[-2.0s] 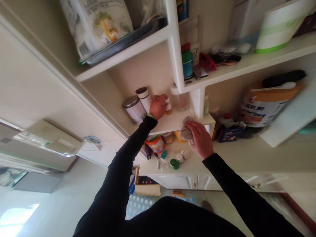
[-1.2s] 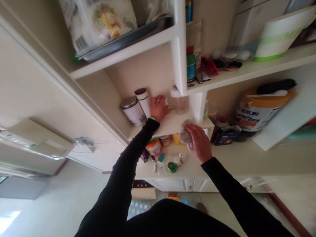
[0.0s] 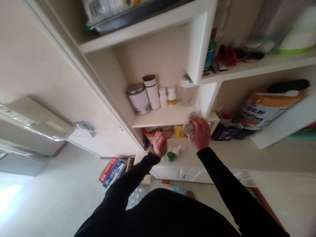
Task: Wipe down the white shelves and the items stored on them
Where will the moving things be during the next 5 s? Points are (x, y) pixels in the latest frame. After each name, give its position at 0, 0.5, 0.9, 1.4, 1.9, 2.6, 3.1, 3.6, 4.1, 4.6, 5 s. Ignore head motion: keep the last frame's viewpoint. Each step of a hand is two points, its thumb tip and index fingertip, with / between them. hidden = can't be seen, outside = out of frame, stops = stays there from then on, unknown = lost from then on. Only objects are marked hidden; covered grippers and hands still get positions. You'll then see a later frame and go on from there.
green container: (170, 156) (170, 156) (171, 156) (169, 151) (151, 119) (132, 79) (134, 80) stops
white bottle with dark label: (176, 151) (176, 151) (176, 151) (176, 151) (176, 151) (176, 151) (176, 151) (176, 151) (175, 149) (167, 138) (153, 115)
left hand: (166, 136)/(170, 137) (171, 163)/(170, 150) (173, 162)/(171, 153) (174, 157)/(168, 149) (157, 124)/(148, 116) (138, 81)/(126, 70) (140, 83)/(126, 74) (179, 157)/(175, 147) (180, 152)/(176, 150) (167, 141)/(169, 137) (159, 119)/(156, 116)

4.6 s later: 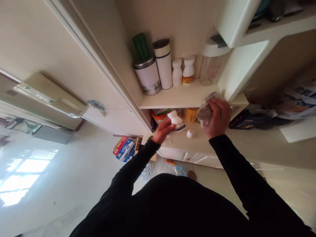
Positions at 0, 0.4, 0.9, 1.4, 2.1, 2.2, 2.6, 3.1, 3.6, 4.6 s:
white bottle with dark label: (176, 120) (162, 94) (177, 78) (171, 69) (133, 50) stops
left hand: (175, 124)/(179, 120) (169, 98)/(165, 96) (178, 86)/(173, 85) (172, 76)/(166, 72) (136, 59)/(128, 48) (136, 60)/(126, 47) (137, 60)/(125, 41) (141, 76)/(138, 61) (156, 103)/(160, 100) (192, 140)/(192, 132)

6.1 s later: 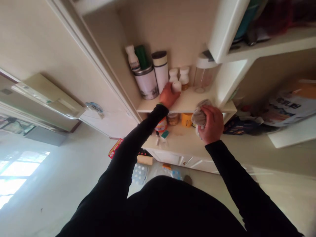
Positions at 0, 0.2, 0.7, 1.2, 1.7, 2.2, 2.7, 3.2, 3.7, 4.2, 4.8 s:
gray cleaning cloth: (199, 117) (199, 116) (186, 121) (198, 127) (203, 138) (193, 144) stops
small clear plastic piece: hidden hidden hidden hidden hidden hidden (182, 133) (178, 121) (196, 86) (204, 93) (207, 97)
left hand: (178, 94)/(174, 86) (179, 92)/(174, 85) (184, 93)/(177, 83) (178, 93)/(173, 85) (178, 93)/(173, 85) (177, 137)/(180, 131) (179, 136)/(183, 136) (180, 123)/(181, 120) (188, 89)/(191, 94) (197, 94)/(201, 97) (201, 101)/(203, 93)
right hand: (200, 122)/(200, 108) (200, 122)/(199, 109) (186, 110)/(187, 106) (194, 121)/(196, 118) (200, 132)/(203, 129) (193, 147)/(192, 138) stops

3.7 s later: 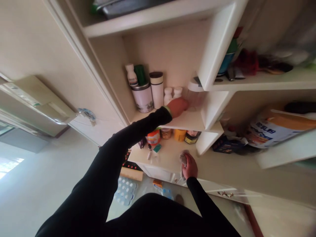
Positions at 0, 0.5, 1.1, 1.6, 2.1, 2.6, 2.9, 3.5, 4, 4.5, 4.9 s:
small clear plastic piece: (189, 105) (196, 112) (198, 116) stops
teal and white flat box: (157, 148) (157, 148) (157, 148) (157, 148) (157, 148) (161, 149) (165, 147) (158, 134) (157, 114) (160, 103) (175, 87)
left hand: (182, 107)/(184, 111) (189, 112)/(193, 115) (193, 119)/(195, 112) (196, 117)/(198, 109) (159, 157)/(159, 150) (161, 155)/(160, 146) (167, 151)/(166, 146) (152, 135)/(155, 133) (156, 122)/(155, 111) (158, 109)/(157, 98) (169, 92)/(173, 81)

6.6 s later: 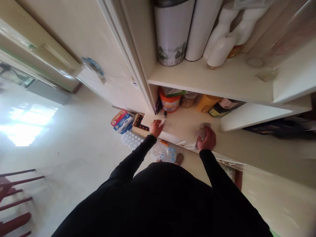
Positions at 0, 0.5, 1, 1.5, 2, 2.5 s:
left hand: (161, 125)/(162, 123) (161, 125)/(164, 122) (167, 121)/(164, 120) (164, 124)/(162, 123) (166, 131)/(168, 122) (165, 128)/(165, 123)

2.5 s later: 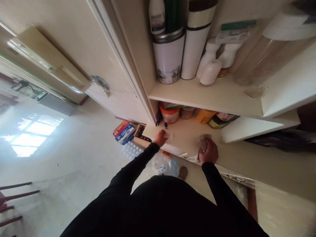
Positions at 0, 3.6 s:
gray cleaning cloth: (203, 145) (198, 100)
right hand: (200, 148)/(204, 139) (201, 107)/(196, 93)

